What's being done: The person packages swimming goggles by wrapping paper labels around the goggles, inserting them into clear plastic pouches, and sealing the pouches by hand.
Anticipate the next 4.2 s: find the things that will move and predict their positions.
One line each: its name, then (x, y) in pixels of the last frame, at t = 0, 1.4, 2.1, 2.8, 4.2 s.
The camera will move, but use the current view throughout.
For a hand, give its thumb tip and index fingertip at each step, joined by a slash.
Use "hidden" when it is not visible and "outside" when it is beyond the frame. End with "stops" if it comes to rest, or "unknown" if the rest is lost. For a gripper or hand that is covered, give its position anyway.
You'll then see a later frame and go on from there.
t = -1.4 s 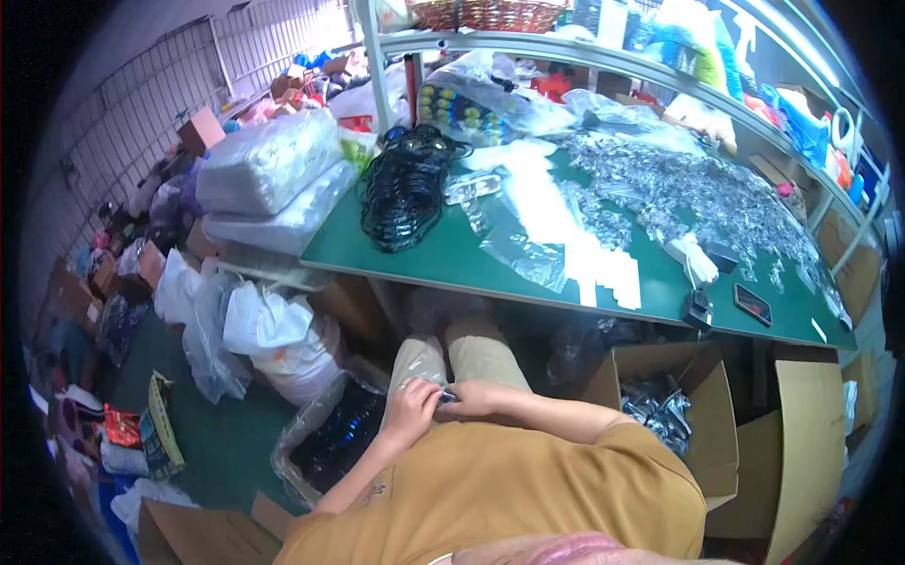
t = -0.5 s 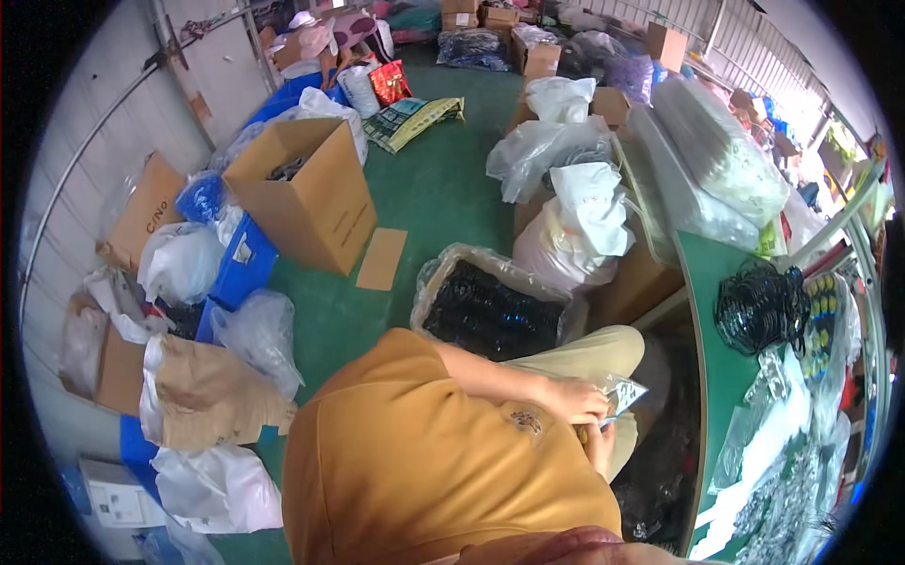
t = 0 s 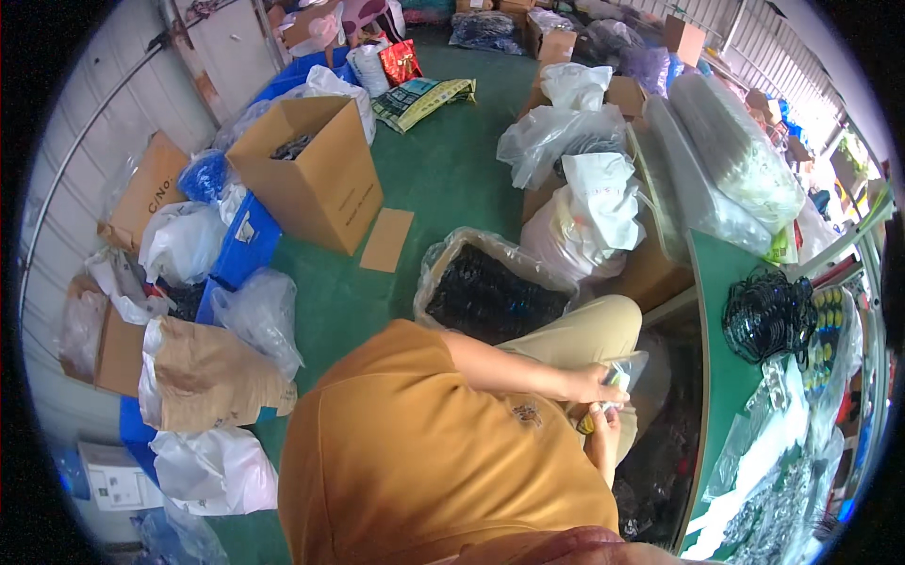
black swimming goggles with label: (605, 398) (609, 379) (618, 369) (624, 364) (619, 424)
clear plastic pouch: (619, 376) (612, 366) (619, 363) (625, 361) (618, 427)
left hand: (628, 397)/(626, 398) (612, 393)/(608, 395) (614, 368)/(606, 360) (597, 389)/(608, 375) (608, 442)/(618, 435)
right hand: (590, 409)/(594, 398) (590, 404)/(615, 396) (603, 389)/(615, 385) (613, 378)/(611, 380) (616, 442)/(615, 440)

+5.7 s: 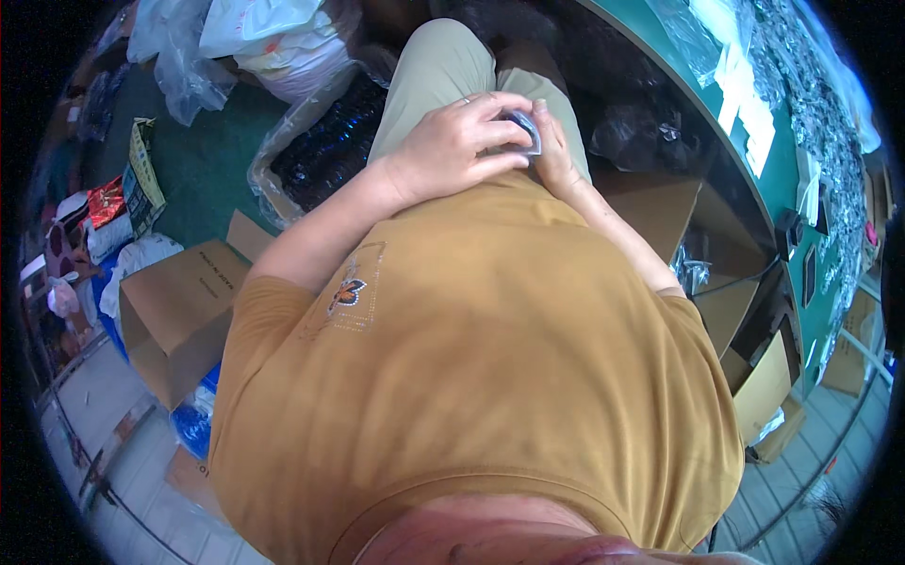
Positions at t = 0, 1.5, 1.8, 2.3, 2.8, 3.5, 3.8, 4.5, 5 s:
black swimming goggles with label: (520, 136) hidden hidden hidden hidden (479, 133) (479, 129) (487, 133) hidden
clear plastic pouch: (525, 133) (515, 107) (519, 108) (518, 102) (481, 110) (478, 129) (475, 126) (484, 130) (512, 126)
left hand: (515, 162)/(519, 146) (506, 109)/(506, 105) (513, 111)/(515, 106) (506, 110)/(503, 106) (463, 125)/(445, 118) (356, 95)/(346, 89) (380, 84)/(372, 74) (467, 94)/(449, 39) (502, 111)/(499, 101)
right hand: (539, 102)/(498, 117) (522, 119)/(524, 97) (528, 112)/(532, 95) (530, 103)/(527, 99) (523, 107)/(525, 104) (507, 122)/(507, 119) (506, 120)/(507, 118) (506, 118)/(507, 115) (525, 111)/(528, 107)

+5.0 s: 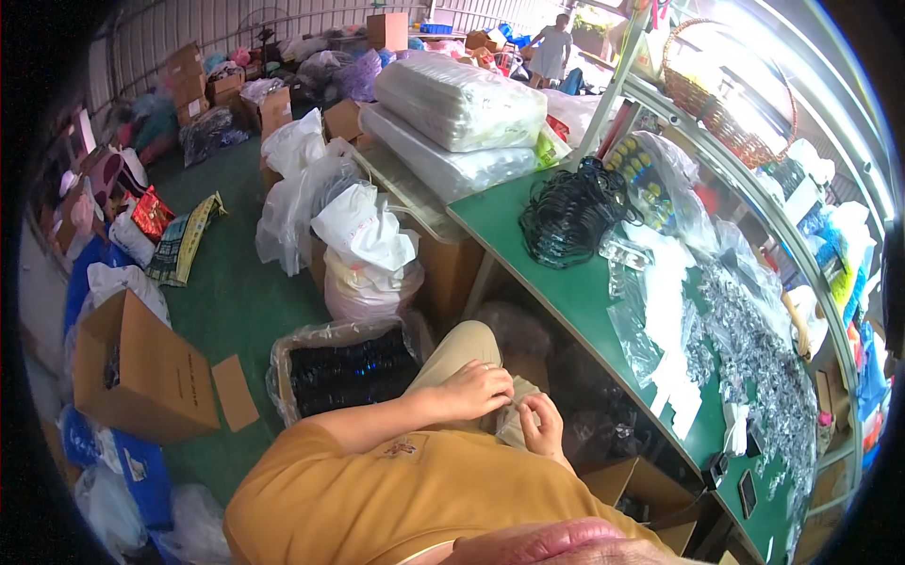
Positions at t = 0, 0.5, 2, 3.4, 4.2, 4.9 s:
left hand: (507, 403)/(506, 396) (511, 409)/(507, 402) (500, 410)/(504, 370) (507, 413)/(511, 369) stops

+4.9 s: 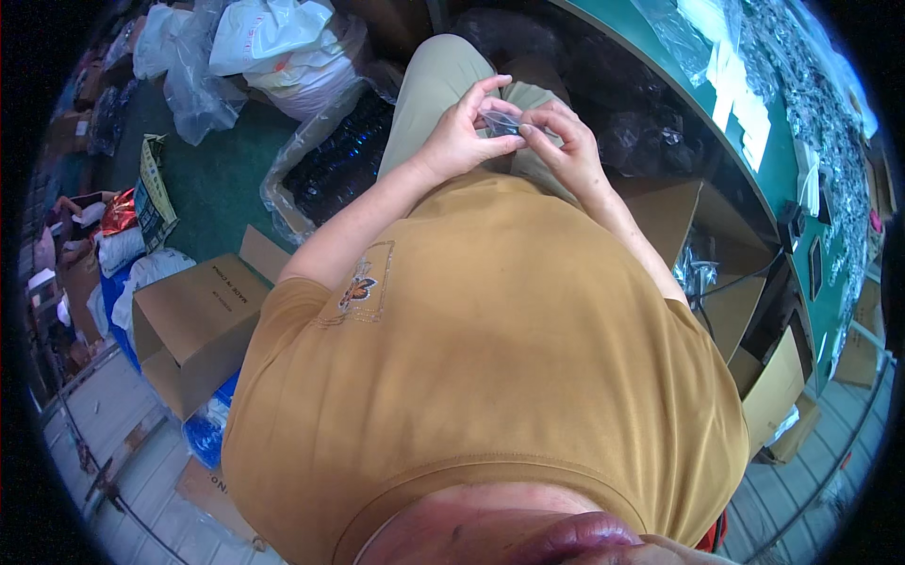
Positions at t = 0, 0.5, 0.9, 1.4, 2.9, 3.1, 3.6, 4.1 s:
black swimming goggles with label: (501, 129) (497, 129) (496, 128) (497, 128) (570, 154) (672, 206) hidden hidden
clear plastic pouch: (503, 124) (498, 126) (499, 125) (499, 125) (571, 151) (677, 200) hidden hidden
left hand: (518, 144)/(507, 81) (518, 144)/(509, 82) (523, 143)/(509, 78) (519, 143)/(507, 76) (549, 141)/(542, 130) (540, 120)/(532, 114) (531, 108)/(523, 104) (421, 110)/(415, 112)
right hand: (524, 132)/(525, 125) (522, 132)/(521, 121) (518, 131)/(514, 118) (512, 126)/(511, 113) (599, 164)/(593, 151) (700, 221)/(699, 211) outside unknown

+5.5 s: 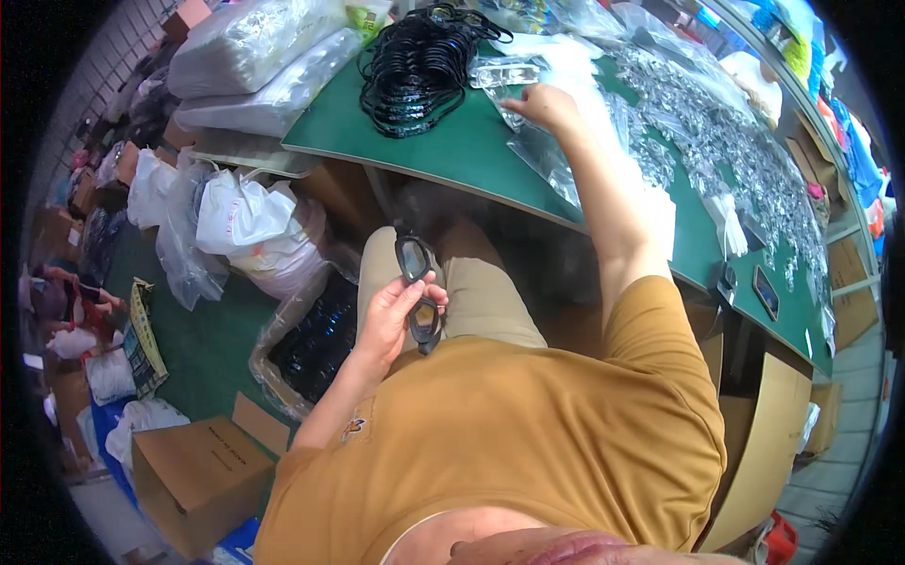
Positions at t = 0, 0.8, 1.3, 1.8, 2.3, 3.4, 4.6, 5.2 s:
black swimming goggles: (419, 291) (412, 262) (412, 254) (414, 238) (432, 257) (466, 286) (418, 270) (444, 270)
clear plastic goggle insert: (506, 72) (425, 210) (429, 286) (423, 241) (437, 255) (468, 274) (411, 263) (449, 283)
white paper label: hidden hidden hidden hidden hidden (618, 214) (412, 240) (444, 269)
left hand: (419, 284)/(432, 279) (403, 256)/(421, 255) (423, 261)/(432, 254) (401, 264)/(401, 234) (426, 273)/(427, 245) (469, 297)/(479, 286) (420, 261)/(438, 249) (445, 288)/(446, 252)
right hand: (512, 102)/(528, 104) (463, 216)/(471, 223) (452, 267)/(453, 257) (547, 240)/(539, 231) (661, 173)/(664, 168) (632, 246)/(634, 236) (495, 273)/(473, 275) (452, 201)/(462, 190)

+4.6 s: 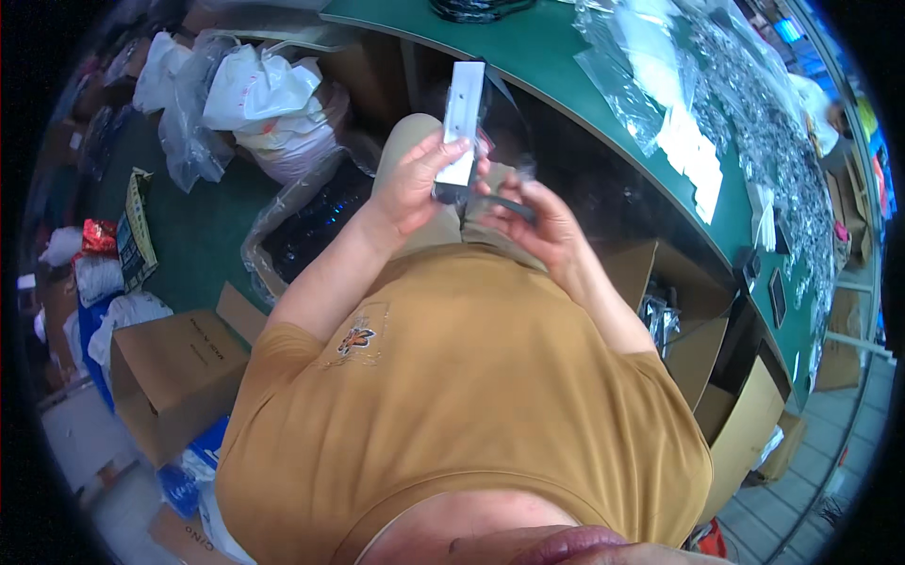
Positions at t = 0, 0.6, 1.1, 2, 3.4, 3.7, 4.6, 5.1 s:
black swimming goggles: (460, 155) (488, 162) (484, 173) (436, 221) (570, 239) (567, 234) (539, 182) (536, 197)
clear plastic goggle insert: (457, 144) (492, 177) (485, 191) (433, 235) (570, 239) (567, 234) (544, 183) (539, 199)
white paper label: (461, 121) (488, 162) (484, 175) (434, 223) hidden hidden (558, 180) (552, 199)
clear plastic pouch: hidden hidden hidden hidden (626, 89) (570, 86) (500, 183) (486, 199)
left hand: (467, 144)/(488, 139) (485, 182)/(492, 146) (478, 192)/(496, 191) (424, 235)/(441, 236) (641, 184)/(670, 136) (566, 134)/(571, 125) (494, 211)/(493, 205) (462, 182)/(460, 179)
right hand: (543, 179)/(517, 176) (515, 92)/(528, 85) (511, 106)/(526, 83) (488, 158)/(475, 152) (564, 257)/(573, 251) (558, 251)/(568, 239) (502, 209)/(508, 190) (507, 214)/(512, 206)

